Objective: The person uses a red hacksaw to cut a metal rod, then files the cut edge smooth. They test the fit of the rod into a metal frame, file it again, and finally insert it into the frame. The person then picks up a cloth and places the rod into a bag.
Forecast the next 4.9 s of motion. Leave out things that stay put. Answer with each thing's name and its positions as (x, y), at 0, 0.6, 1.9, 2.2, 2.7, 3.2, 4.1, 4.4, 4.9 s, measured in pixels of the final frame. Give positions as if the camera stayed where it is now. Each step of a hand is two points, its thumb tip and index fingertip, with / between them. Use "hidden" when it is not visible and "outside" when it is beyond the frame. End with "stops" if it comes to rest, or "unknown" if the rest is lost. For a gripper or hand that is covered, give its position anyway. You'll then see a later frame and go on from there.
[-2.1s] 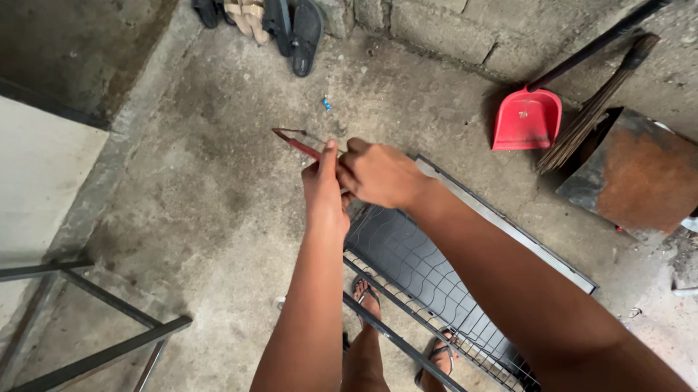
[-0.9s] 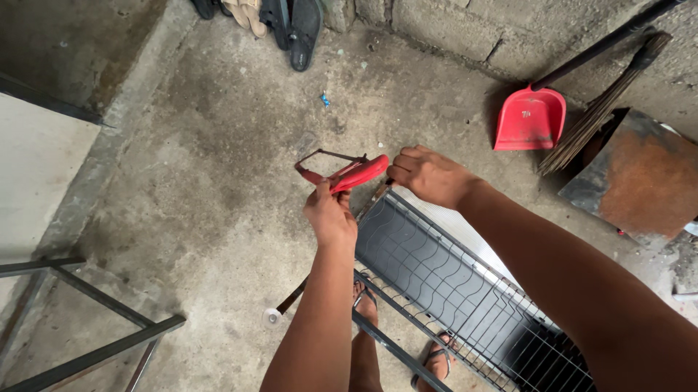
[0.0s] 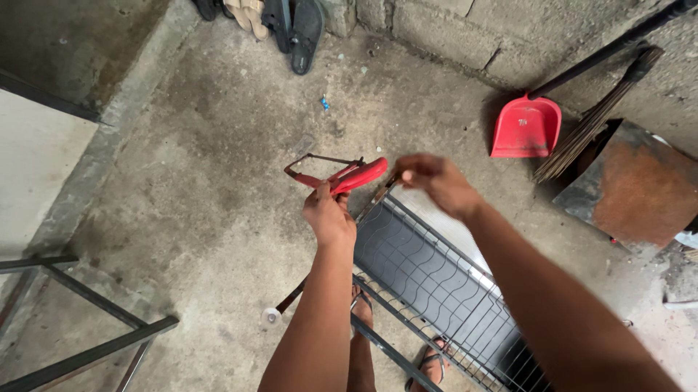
red hacksaw: (333, 176) (334, 177) (332, 176) (330, 176) (363, 132) (384, 162) (393, 165) (414, 171) (389, 150)
black metal dish rack frame: (453, 310) (458, 307) (459, 308) (446, 318) (446, 318) (436, 335) (449, 336) (451, 342) (449, 334)
left hand: (323, 182)/(329, 180) (325, 183)/(331, 179) (325, 181)/(332, 180) (325, 179)/(328, 177) (381, 154)/(382, 153) (363, 196)/(362, 210) (366, 210)/(368, 211) (363, 196)/(364, 208) (360, 195)/(363, 208)
right hand: (402, 177)/(397, 166) (383, 182)/(387, 173) (385, 184)/(389, 177) (413, 169)/(433, 138) (394, 171)/(400, 158) (419, 211)/(422, 228) (429, 223)/(425, 228) (460, 209)/(460, 227) (440, 208)/(443, 220)

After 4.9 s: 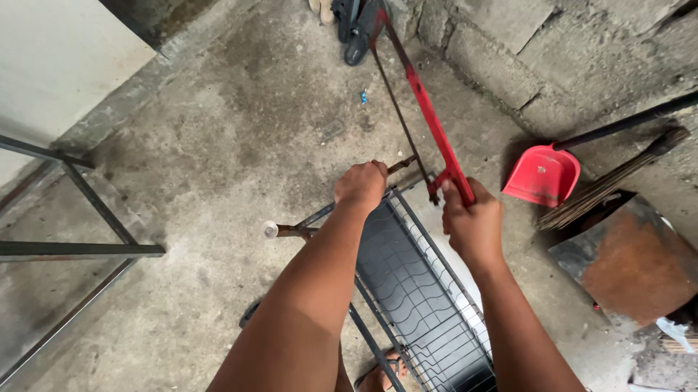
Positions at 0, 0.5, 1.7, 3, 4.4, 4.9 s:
red hacksaw: (420, 118) (401, 123) (399, 117) (419, 108) (403, 119) (402, 122)
right hand: (450, 184)/(450, 198) (423, 143)/(425, 159) (421, 128)/(429, 150) (448, 130)/(452, 150) (427, 128)/(433, 148) (422, 155)/(421, 170)

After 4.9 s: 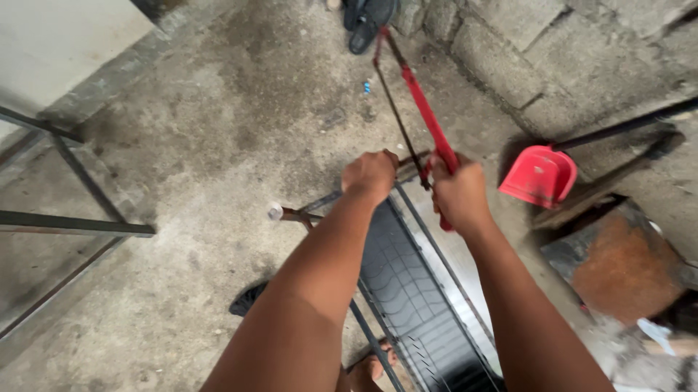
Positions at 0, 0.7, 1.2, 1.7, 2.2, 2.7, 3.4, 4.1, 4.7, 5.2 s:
red hacksaw: (417, 120) (418, 127) (470, 191) (418, 119) (444, 165) (435, 104) (436, 133) (485, 206) (430, 109) (427, 123)
black metal dish rack frame: (420, 310) (418, 315) (429, 327) (424, 315) (425, 318) (423, 313) (420, 314) (426, 319) (420, 312) (419, 318)
right hand: (434, 155)/(433, 170) (443, 149)/(446, 167) (506, 273)/(503, 293) (441, 138)/(445, 157) (465, 239)/(460, 246) (459, 142)/(462, 162) (453, 209)/(443, 213) (540, 271)/(534, 291) (453, 168)/(453, 190) (447, 172)/(444, 191)

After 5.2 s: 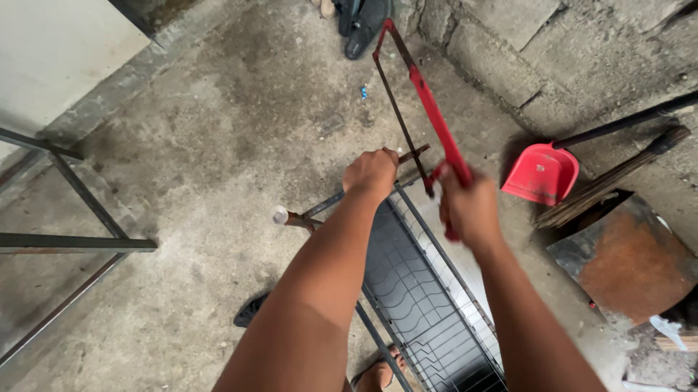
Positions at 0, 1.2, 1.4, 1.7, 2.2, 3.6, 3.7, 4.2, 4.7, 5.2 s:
red hacksaw: (421, 117) (427, 112) (419, 86) (430, 115) (438, 109) (460, 148) (468, 104) (415, 112) (453, 140) (508, 165)
left hand: (386, 154)/(385, 163) (383, 152)/(383, 168) (384, 156)/(385, 167) (390, 152)/(387, 164) (387, 152)/(386, 165) (388, 152)/(386, 162) (387, 158)/(390, 164) (385, 159)/(392, 163) (390, 149)/(386, 161) (395, 166)/(378, 163)
right hand: (443, 164)/(442, 183) (436, 190)/(430, 197) (431, 154)/(427, 170) (440, 192)/(434, 206) (457, 157)/(453, 182) (485, 215)/(480, 247) (483, 170)/(479, 203) (437, 141)/(438, 162) (470, 190)/(468, 210) (519, 233)/(513, 253)

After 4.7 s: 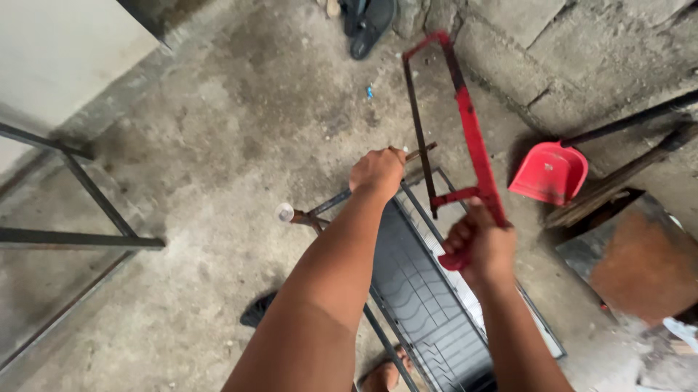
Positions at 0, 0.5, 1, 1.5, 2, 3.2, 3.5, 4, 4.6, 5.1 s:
red hacksaw: (453, 144) (505, 170) (504, 236) outside outside outside outside outside hidden hidden
black metal dish rack frame: (431, 310) (445, 329) outside stops
rusty flat metal file: hidden hidden hidden outside outside outside outside outside (226, 102) outside
left hand: (394, 152)/(390, 164) (399, 169)/(383, 166) (413, 167)/(400, 166) outside outside outside outside outside outside (252, 278)/(268, 272)
right hand: (472, 193)/(470, 213) (520, 237)/(514, 257) (507, 269)/(502, 291) (128, 323)/(181, 334) outside outside outside outside (46, 128)/(85, 132) outside

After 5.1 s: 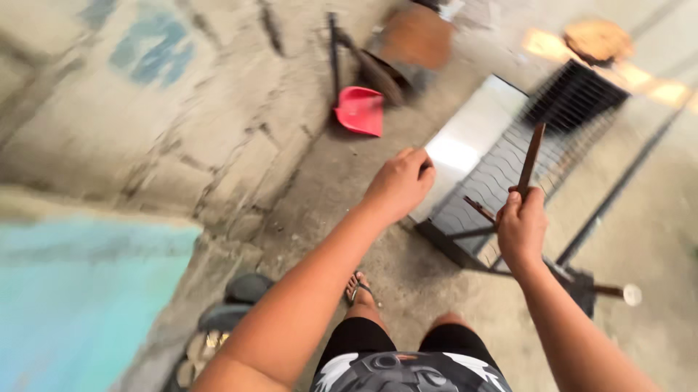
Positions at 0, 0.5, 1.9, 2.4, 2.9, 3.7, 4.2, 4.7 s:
black metal dish rack frame: (551, 174) (551, 174) (551, 174) (508, 160) (505, 155) stops
rusty flat metal file: (530, 166) (447, 202) (429, 220) (489, 187) stops
left hand: (431, 168)/(426, 166) (440, 151)/(438, 150) (436, 152)/(436, 152) (438, 212)/(442, 213) (438, 209)/(441, 208) (438, 208)/(443, 209) (445, 202)/(448, 203) (403, 177)/(402, 176)
right hand: (513, 188)/(513, 189) (435, 210)/(446, 210) (419, 218)/(424, 221) (479, 196)/(479, 202) stops

